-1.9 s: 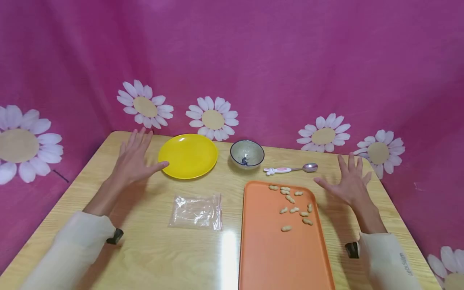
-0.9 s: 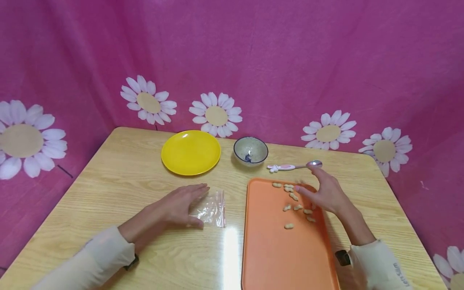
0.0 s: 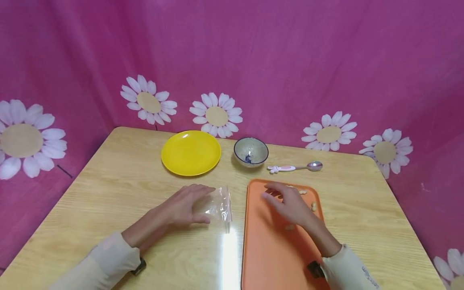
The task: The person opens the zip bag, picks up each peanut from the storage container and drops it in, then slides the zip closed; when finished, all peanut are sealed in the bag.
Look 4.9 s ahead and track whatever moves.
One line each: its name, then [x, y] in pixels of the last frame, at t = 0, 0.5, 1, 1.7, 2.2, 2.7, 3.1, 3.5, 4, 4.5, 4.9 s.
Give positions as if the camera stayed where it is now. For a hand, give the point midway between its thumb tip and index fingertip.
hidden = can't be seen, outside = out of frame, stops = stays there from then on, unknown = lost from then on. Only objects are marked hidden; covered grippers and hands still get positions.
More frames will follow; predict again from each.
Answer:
clear plastic zip bag: [212, 206] [218, 203] [220, 204] [224, 205] stops
left hand: [216, 203] [222, 200] [222, 201] [230, 196] [239, 199] [234, 196] [232, 187] [231, 190] [233, 199] [238, 194] [239, 194]
right hand: [265, 189] [240, 199] [236, 201] [240, 201] [238, 199] [240, 196] [241, 190] [238, 191] [241, 192] [239, 193] [239, 196]

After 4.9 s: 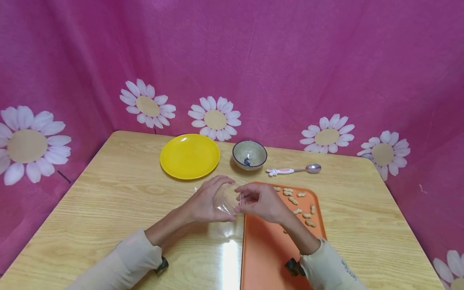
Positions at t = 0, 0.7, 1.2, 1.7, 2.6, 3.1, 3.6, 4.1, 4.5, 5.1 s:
peanut in shell: [277, 188] [277, 188] [277, 188] [275, 189] [259, 184] [235, 197] hidden hidden hidden hidden
right hand: [237, 199] [270, 182] [281, 184] [278, 187] [261, 182] [240, 192] [260, 186] [286, 183] stops

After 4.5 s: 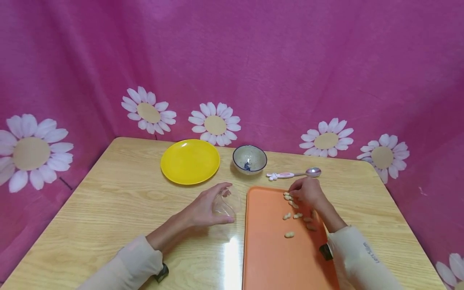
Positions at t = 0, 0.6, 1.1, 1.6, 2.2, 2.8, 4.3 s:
peanut in shell: [288, 193] [287, 190] [269, 184] [241, 191] hidden hidden hidden
peanut in shell: [288, 198] [288, 198] [288, 198] [288, 198] [288, 198] [288, 198] [280, 191]
right hand: [290, 190] [289, 189] [272, 182] [246, 189] [253, 190] [286, 191] [284, 190]

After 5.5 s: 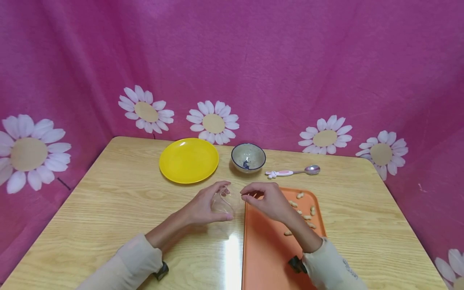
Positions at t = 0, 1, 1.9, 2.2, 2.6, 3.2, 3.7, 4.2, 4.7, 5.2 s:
peanut in shell: [293, 204] [293, 204] [289, 200] [279, 193] [256, 191] hidden hidden hidden hidden hidden
right hand: [244, 194] [288, 195] [290, 197] [281, 191] [260, 189] [239, 194] [263, 191] [290, 188] [300, 192] [301, 194]

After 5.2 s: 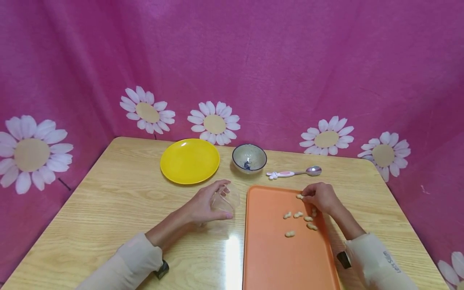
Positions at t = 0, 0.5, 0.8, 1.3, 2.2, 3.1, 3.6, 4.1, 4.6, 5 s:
peanut in shell: [300, 197] [293, 193] [277, 193] [242, 196] hidden hidden hidden hidden hidden hidden
peanut in shell: [287, 215] [287, 215] [287, 215] [287, 215] [287, 215] [288, 216] [276, 208] [251, 200] [232, 204] hidden
right hand: [302, 195] [296, 192] [279, 192] [247, 195] [271, 197] [287, 211] [278, 204] [254, 199] [242, 197] [259, 200]

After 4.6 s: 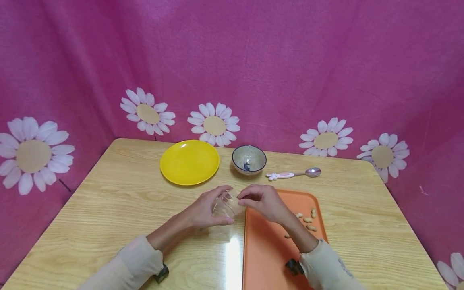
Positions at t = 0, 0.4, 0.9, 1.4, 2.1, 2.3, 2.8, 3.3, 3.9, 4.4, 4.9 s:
peanut in shell: [288, 236] [288, 236] [288, 236] [289, 235] [283, 226] [277, 219] [255, 199] hidden hidden hidden hidden
right hand: [241, 198] [258, 201] [279, 218] [291, 230] [285, 223] [279, 216] [257, 197] [242, 197] [269, 197] [292, 204] [297, 212]

